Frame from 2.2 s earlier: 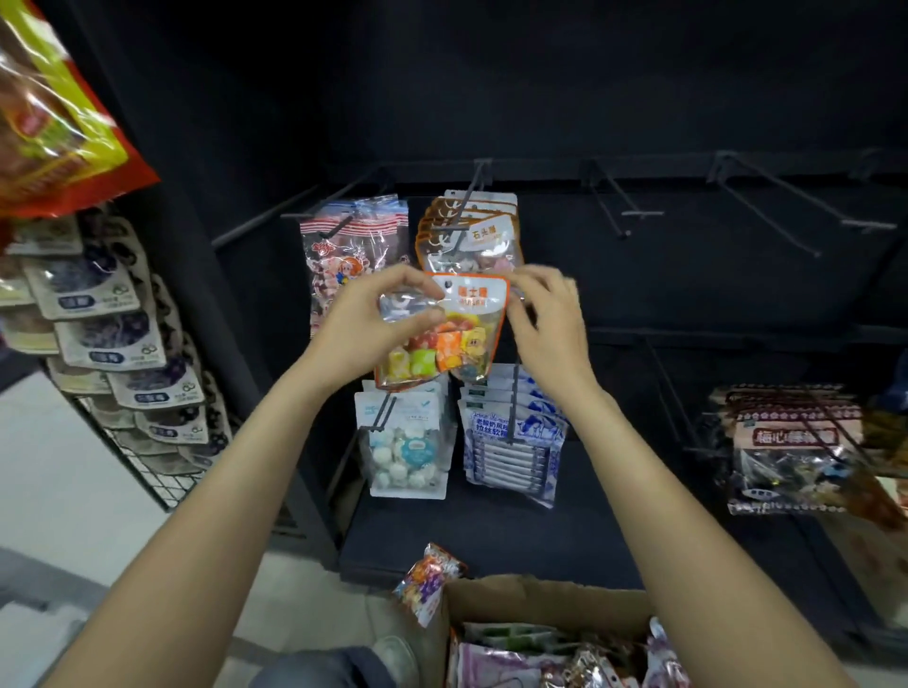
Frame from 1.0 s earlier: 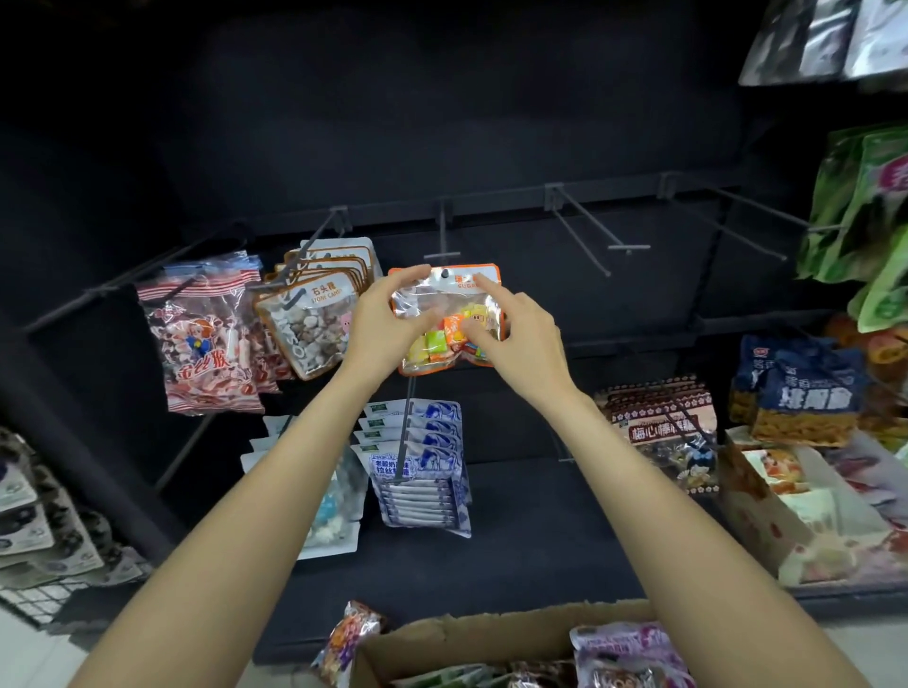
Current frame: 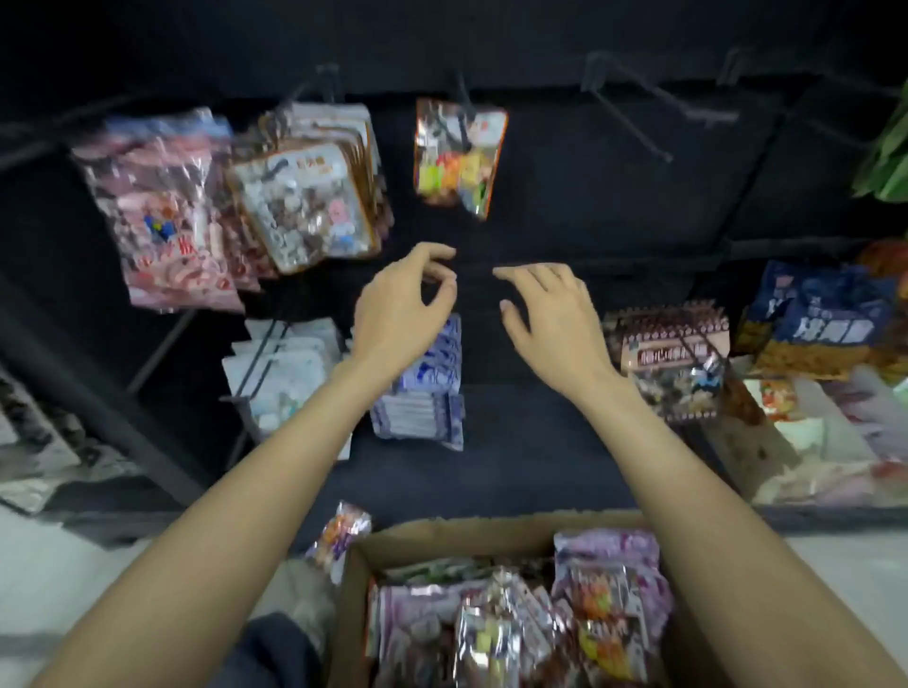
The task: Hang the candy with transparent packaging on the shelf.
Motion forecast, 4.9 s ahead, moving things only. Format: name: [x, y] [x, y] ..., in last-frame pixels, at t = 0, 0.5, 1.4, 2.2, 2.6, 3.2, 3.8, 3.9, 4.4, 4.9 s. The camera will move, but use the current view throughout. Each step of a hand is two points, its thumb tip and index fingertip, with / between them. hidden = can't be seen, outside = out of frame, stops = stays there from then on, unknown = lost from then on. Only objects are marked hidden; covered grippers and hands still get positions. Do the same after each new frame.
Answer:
clear stone candy pouch: hidden hidden hidden [473, 595] [486, 614] [520, 567] [574, 531] [585, 458] [456, 262] [254, 242]
orange pouch of yellow and purple candy: hidden hidden [525, 645] [566, 522] [545, 512] [565, 537] [554, 635] stops
left hand: [449, 278]/[451, 248] [448, 618]/[445, 570] [430, 681]/[434, 662] [458, 523]/[453, 512] [491, 526]/[478, 510] [495, 494]/[504, 493] [547, 455]/[549, 423] [539, 385]/[541, 369] [428, 192]/[405, 176] [275, 223]/[238, 177]
right hand: [507, 302]/[500, 269] [524, 632]/[523, 597] [538, 642]/[540, 643] [581, 550]/[586, 544] [555, 542]/[547, 528] [575, 567]/[576, 560] [589, 436]/[587, 402] [608, 381]/[619, 345] [494, 241]/[489, 186] [322, 222]/[309, 161]

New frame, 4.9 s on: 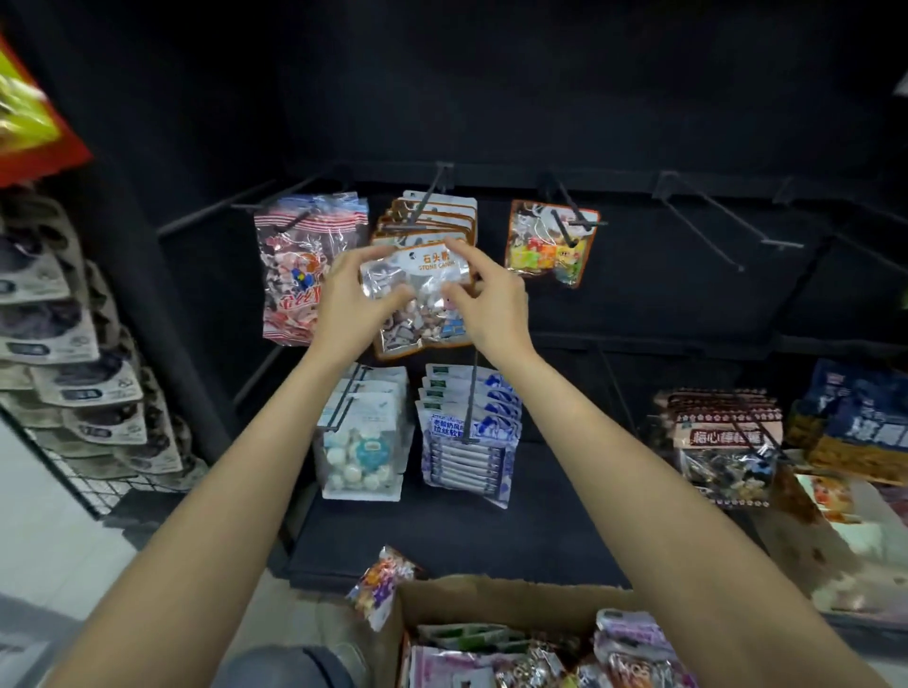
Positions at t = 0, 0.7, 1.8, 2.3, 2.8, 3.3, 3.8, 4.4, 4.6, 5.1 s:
clear stone candy pouch: [420, 299] [426, 262] hidden hidden hidden hidden [429, 252] [429, 252] [429, 252] hidden
clear stone candy pouch: hidden hidden outside outside [515, 672] [542, 570] [513, 424] [393, 287] [386, 280] [404, 266]
clear stone candy pouch: hidden hidden hidden outside outside [634, 626] [588, 453] [447, 319] [436, 315] [452, 297]
left hand: [416, 282]/[392, 245] [415, 264]/[400, 225] outside [486, 684]/[475, 678] [500, 659]/[494, 652] [534, 522]/[541, 510] [550, 380]/[555, 369] [387, 244]/[388, 233] [380, 245]/[386, 234] [411, 246]/[409, 220]
right hand: [449, 284]/[447, 237] [428, 298]/[455, 233] outside outside [609, 668]/[607, 655] [635, 596]/[631, 592] [577, 400]/[574, 400] [450, 269]/[451, 265] [445, 263]/[448, 263] [455, 255]/[464, 252]

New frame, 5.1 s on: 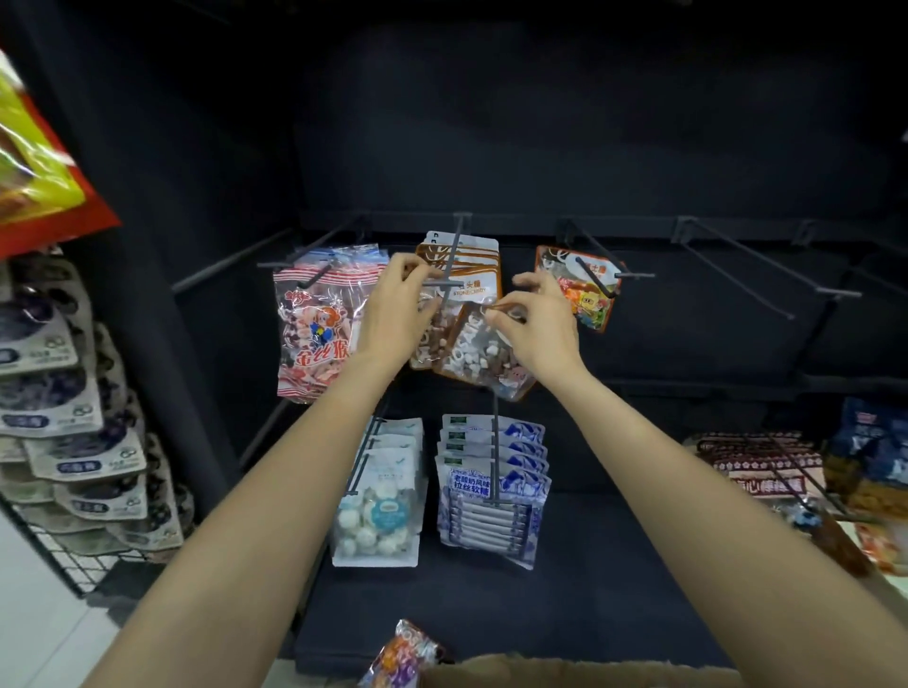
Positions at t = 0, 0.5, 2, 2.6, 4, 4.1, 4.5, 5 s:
clear stone candy pouch: [433, 319] [461, 329] hidden hidden hidden hidden hidden hidden
clear stone candy pouch: [484, 350] [509, 459] [429, 372] [431, 345] [441, 344] [443, 340] [449, 320] [490, 350]
left hand: [438, 298]/[436, 271] [500, 401]/[471, 368] [407, 326]/[414, 333] [409, 297]/[412, 301] [416, 300]/[421, 303] [419, 291]/[418, 298] [443, 311]/[400, 274] [630, 513]/[619, 505]
right hand: [487, 307]/[495, 303] [489, 375]/[502, 380] [478, 312]/[462, 300] [479, 311]/[467, 281] [462, 309]/[447, 289] [463, 313]/[451, 284] [477, 327]/[468, 285] [651, 534]/[637, 518]

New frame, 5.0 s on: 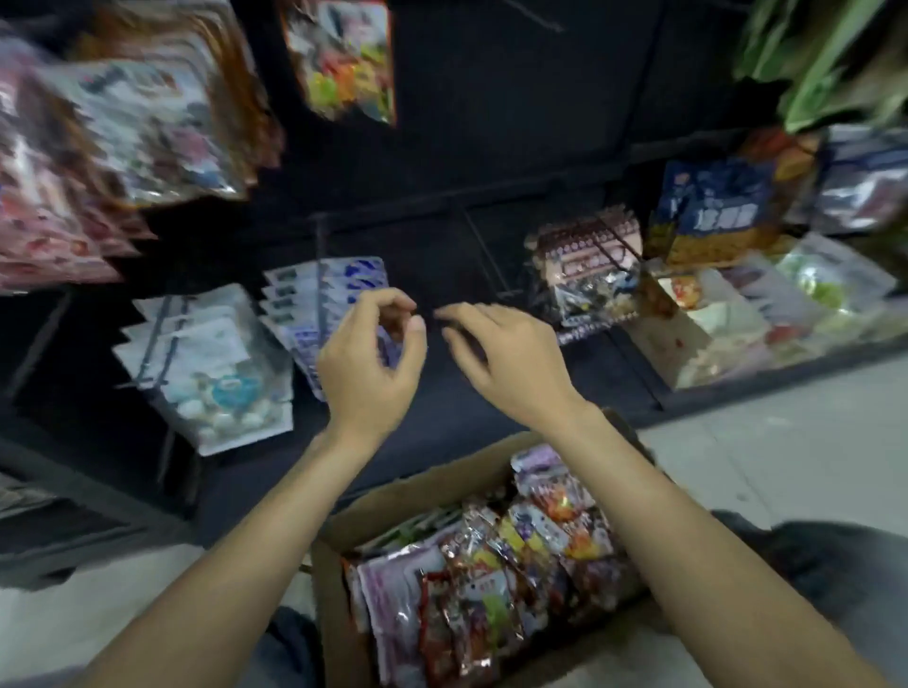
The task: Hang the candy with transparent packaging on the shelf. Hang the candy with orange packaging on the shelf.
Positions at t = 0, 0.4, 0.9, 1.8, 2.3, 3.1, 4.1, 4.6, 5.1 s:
orange pouch of yellow and purple candy: [528, 532] [528, 532] [528, 532] [542, 494] [539, 506] [550, 473] [725, 51] [753, 38] [684, 44]
orange-edged fruit candy pouch: hidden [570, 491] [564, 499] [611, 463] [580, 509] [605, 492] [765, 91] [813, 60] [801, 80]
left hand: [409, 306]/[405, 304] [546, 476]/[543, 458] [542, 530]/[536, 485] [535, 496]/[524, 468] [527, 514]/[530, 468] [541, 482]/[540, 454] [691, 38]/[674, 45] [728, 8]/[713, 18] [661, 0]/[645, 3]
right hand: [447, 326]/[439, 315] [591, 483]/[592, 461] [576, 523]/[582, 470] [620, 483]/[628, 477] [595, 520]/[601, 497] [609, 494]/[615, 479] [755, 99]/[770, 74] [802, 75]/[818, 35] [788, 96]/[800, 72]

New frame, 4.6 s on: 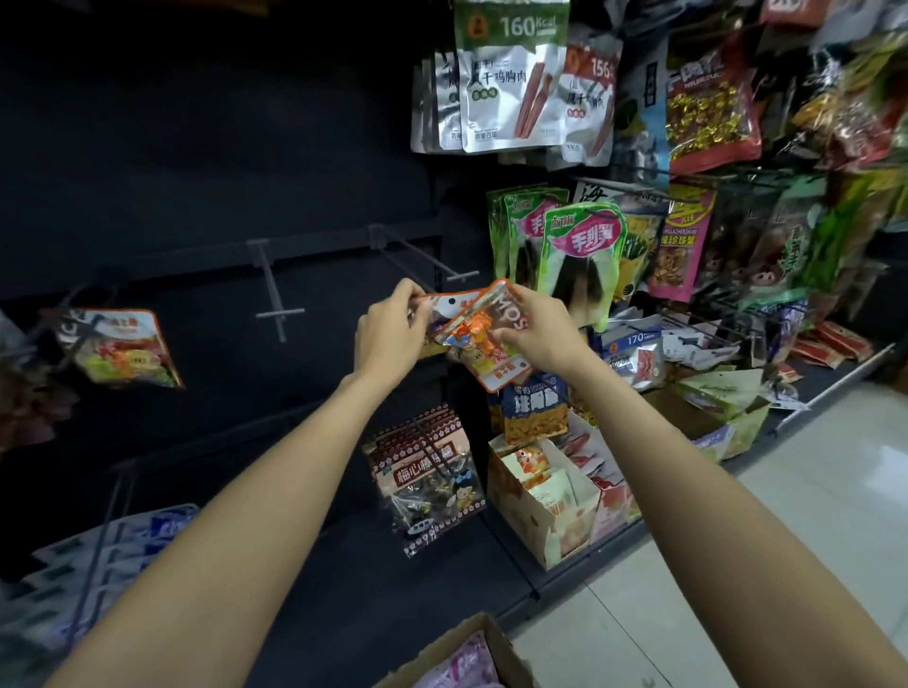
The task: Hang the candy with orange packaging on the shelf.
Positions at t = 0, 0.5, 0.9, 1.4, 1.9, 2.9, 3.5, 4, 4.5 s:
orange pouch of yellow and purple candy: [444, 319] [419, 307] [412, 294] [407, 299] [407, 299] [407, 299] hidden hidden hidden
orange-edged fruit candy pouch: [485, 333] [486, 343] [480, 351] [469, 363] [475, 404] [444, 339] [406, 300] stops
orange-edged fruit candy pouch: hidden hidden hidden [448, 452] [405, 464] [381, 406] [358, 400] [416, 396] [357, 424]
left hand: [426, 298]/[421, 301] [395, 281]/[386, 280] [414, 305]/[406, 281] [438, 409]/[420, 334] [425, 413]/[429, 379] [412, 311]/[394, 326] [380, 343]/[368, 337] [368, 389]/[356, 371] [326, 388]/[323, 386]
right hand: [492, 335]/[495, 309] [493, 345]/[496, 328] [484, 349]/[489, 328] [473, 360]/[483, 337] [481, 405]/[537, 313] [464, 311]/[458, 288] [412, 324]/[434, 279] [430, 417]/[448, 394] [385, 366]/[407, 332]

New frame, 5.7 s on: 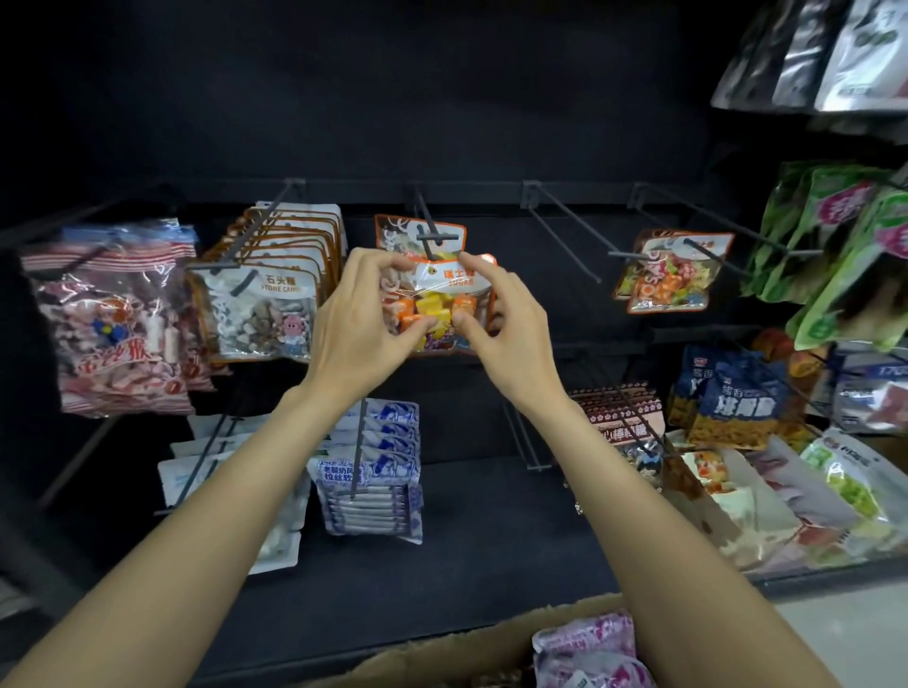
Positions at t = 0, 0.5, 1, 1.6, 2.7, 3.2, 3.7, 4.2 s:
orange-edged fruit candy pouch: [440, 305] [436, 301] [433, 293] [427, 259] hidden hidden hidden hidden
orange pouch of green and purple candy: hidden hidden hidden hidden outside outside outside [481, 674]
orange-edged fruit candy pouch: hidden hidden hidden hidden hidden outside outside [554, 644]
left hand: [429, 317]/[400, 265] [431, 310]/[401, 253] [426, 298]/[399, 240] [424, 306]/[401, 249] outside outside outside [476, 654]/[475, 653]
right hand: [460, 314]/[463, 255] [458, 309]/[462, 252] [457, 294]/[454, 243] [451, 330]/[454, 272] outside outside outside [574, 637]/[566, 620]

